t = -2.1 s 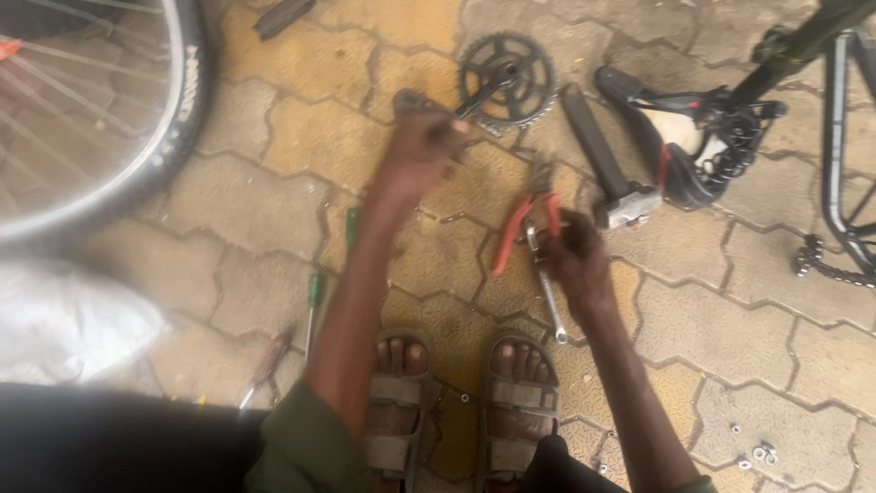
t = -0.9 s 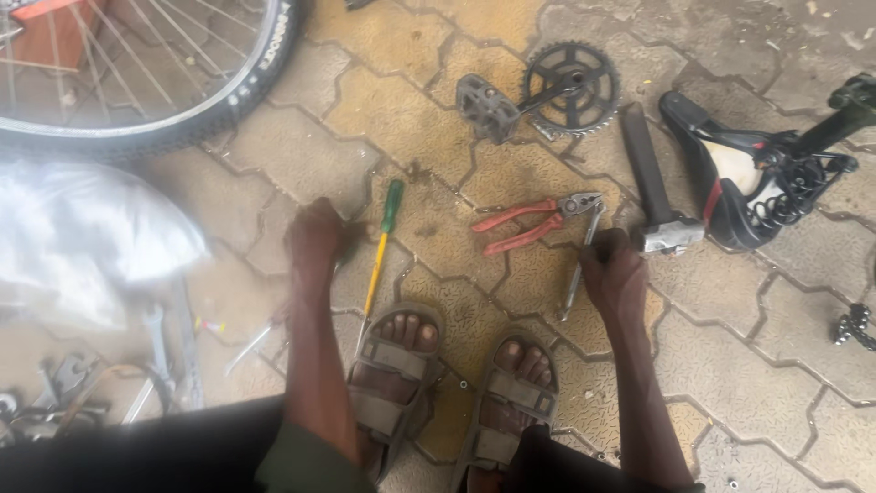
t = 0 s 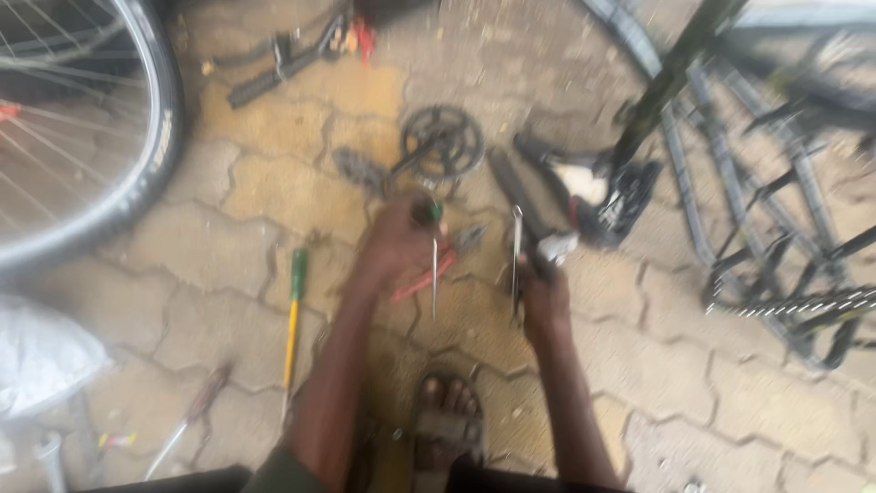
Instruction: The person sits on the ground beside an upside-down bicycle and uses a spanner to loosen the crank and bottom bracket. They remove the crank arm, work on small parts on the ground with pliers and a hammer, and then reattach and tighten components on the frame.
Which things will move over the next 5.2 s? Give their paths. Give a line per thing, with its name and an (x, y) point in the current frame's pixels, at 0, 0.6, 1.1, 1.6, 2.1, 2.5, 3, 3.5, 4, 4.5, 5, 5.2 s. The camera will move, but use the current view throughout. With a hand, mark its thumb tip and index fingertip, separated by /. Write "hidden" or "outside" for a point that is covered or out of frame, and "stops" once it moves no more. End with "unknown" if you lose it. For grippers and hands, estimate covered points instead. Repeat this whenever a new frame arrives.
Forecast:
silver ring spanner: (517, 257) (734, 122) hidden outside hidden outside hidden hidden outside hidden hidden outside
green-handled screwdriver with steel shaft: (435, 253) (460, 183) (492, 96) (492, 96) (492, 96) (492, 96) (492, 96) (492, 96) (492, 96) hidden hidden hidden
left hand: (440, 230)/(432, 212) outside outside outside outside unknown
right hand: (522, 262)/(518, 255) outside unknown

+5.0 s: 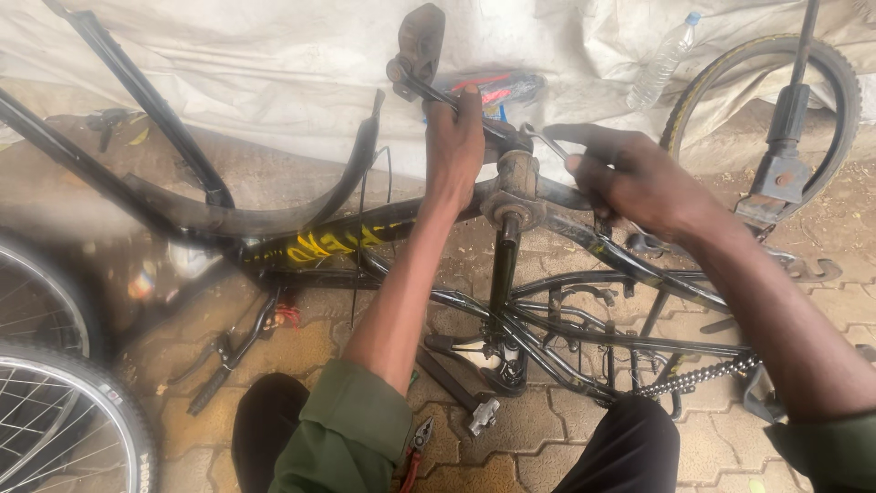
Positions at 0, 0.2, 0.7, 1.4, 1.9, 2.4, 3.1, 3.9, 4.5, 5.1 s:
silver ring spanner: (554, 148) (556, 153) (548, 149) (568, 170) (566, 161) (586, 144) (466, 196) (563, 180) (547, 99) (509, 155)
left hand: (472, 85)/(472, 113) (473, 85)/(474, 114) (473, 90)/(474, 111) (472, 95)/(479, 118) (471, 96)/(479, 123) (476, 85)/(483, 123) (479, 87)/(487, 121) (510, 107)/(491, 122) (484, 94)/(481, 93) (478, 111)/(473, 113)
right hand: (570, 166)/(554, 132) (562, 175)/(559, 149) (546, 193)/(551, 131) (598, 201)/(621, 223) (580, 197)/(617, 216) (624, 77)/(622, 129) (471, 208)/(464, 191) (603, 255)/(601, 226) (540, 50)/(544, 52) (456, 240)/(459, 221)

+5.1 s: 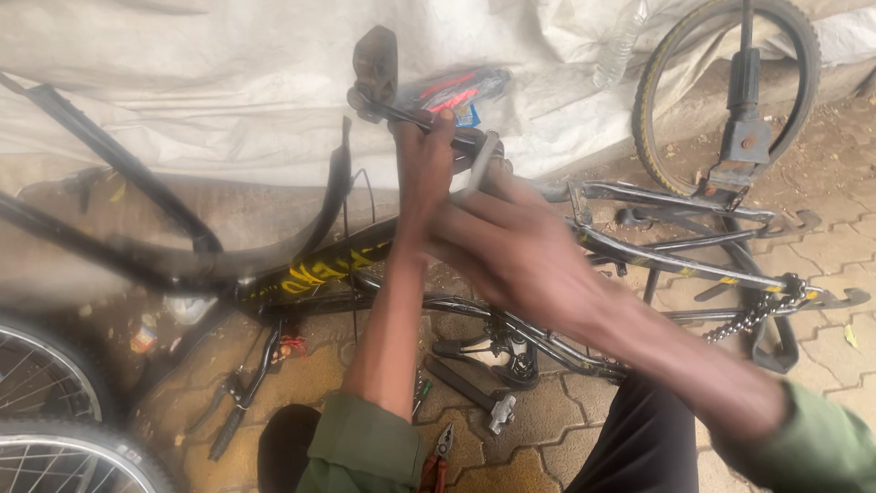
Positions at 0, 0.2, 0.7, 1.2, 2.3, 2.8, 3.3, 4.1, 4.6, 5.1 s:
silver ring spanner: (480, 164) (513, 188) (561, 140) (471, 104) (476, 98) (534, 182) (553, 118) (548, 170) (537, 153) (458, 62)
left hand: (446, 120)/(442, 121) (447, 114)/(424, 99) (445, 116)/(438, 119) (447, 100)/(445, 106) (448, 104)/(440, 105) (447, 109)/(441, 109) (448, 110)/(445, 111) (449, 108)/(446, 111) (449, 110)/(446, 112) (450, 109)/(441, 89)
right hand: (444, 253)/(443, 235) (538, 270)/(522, 263) (620, 148)/(621, 153) (343, 19)/(361, 19) (367, 5)/outside (573, 255)/(555, 238) (594, 103)/(599, 115) (596, 224)/(587, 212) (565, 187)/(566, 175) (436, 74)/(437, 26)

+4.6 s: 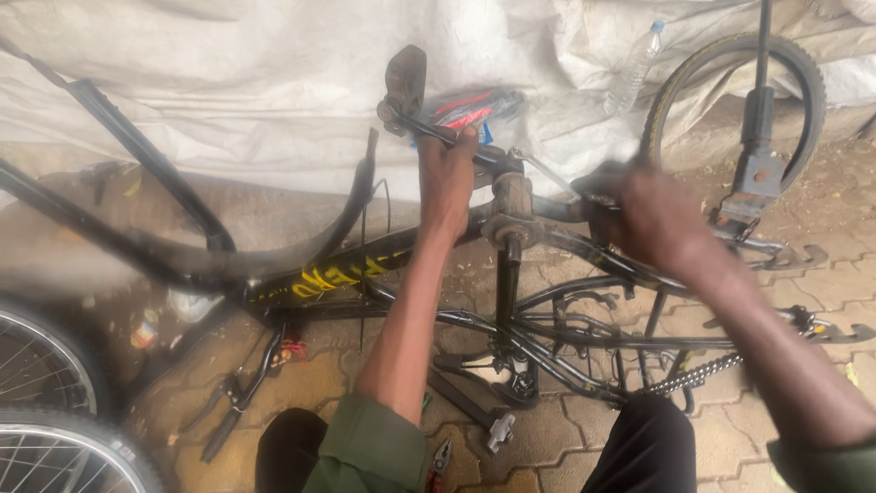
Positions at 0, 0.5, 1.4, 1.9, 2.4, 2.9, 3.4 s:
silver ring spanner: (553, 177) (483, 86) (558, 197) (530, 119) (539, 204) (550, 170) (423, 114)
black crank arm with pedal: (433, 133) (434, 130) (435, 129) (434, 129) (433, 130) (433, 130) (418, 120)
left hand: (470, 130)/(466, 131) (471, 129)/(463, 110) (470, 130)/(463, 122) (470, 130)/(462, 120) (473, 131)/(469, 130) (473, 127)/(468, 129) (461, 147)/(453, 120)
right hand: (579, 210)/(580, 199) (462, 96)/(465, 51) (577, 229)/(576, 213) (525, 103)/(529, 87) (557, 277)/(556, 255) (569, 208)/(566, 195) (440, 127)/(437, 106)

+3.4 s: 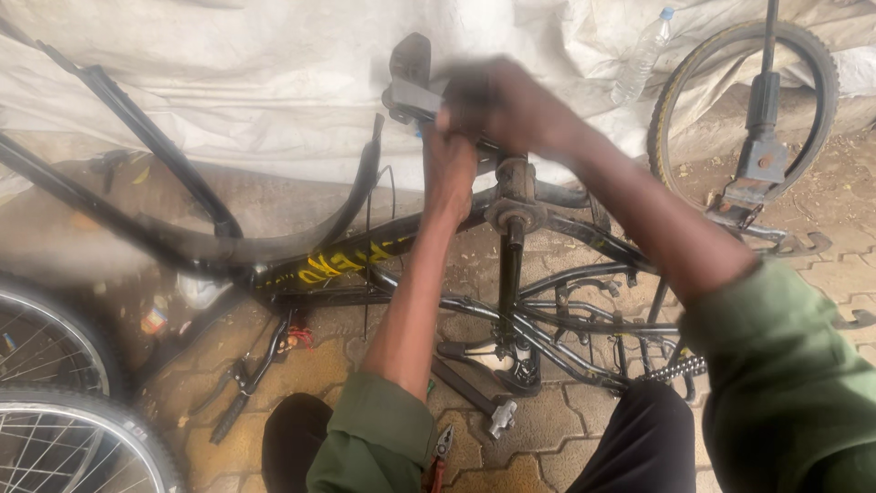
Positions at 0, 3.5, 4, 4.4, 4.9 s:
silver ring spanner: (427, 100) hidden (447, 453) stops
hammer with dark handle: (476, 396) (476, 396) (464, 404) (467, 384) (515, 449)
black crank arm with pedal: (422, 107) hidden hidden hidden (435, 128)
right hand: (444, 112)/(440, 92) (419, 419)/(428, 414) (447, 404)/(469, 385) (466, 365)/(481, 353) (530, 483)/(518, 432)

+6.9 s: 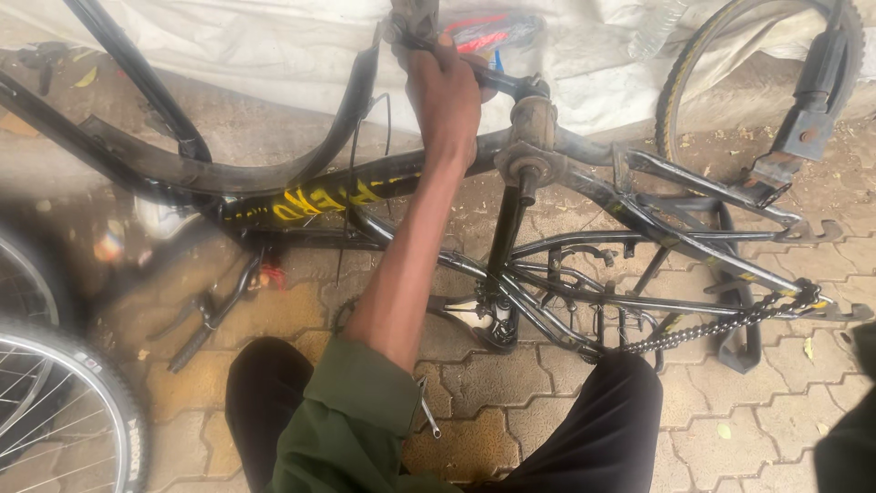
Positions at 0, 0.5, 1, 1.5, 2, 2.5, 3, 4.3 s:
hammer with dark handle: hidden (766, 41) (772, 105) (778, 161) (492, 419) (484, 385) (498, 407) (498, 407)
black crank arm with pedal: (452, 58) (451, 62) (451, 57) (462, 65) (517, 48) (536, 32) (562, 42) (552, 58)
left hand: (446, 33)/(465, 55) (443, 37)/(465, 55) (444, 38)/(458, 50) (451, 43)/(461, 55) (520, 37)/(504, 10) (539, 61)/outside (533, 75)/(560, 22) (525, 40)/(516, 75)

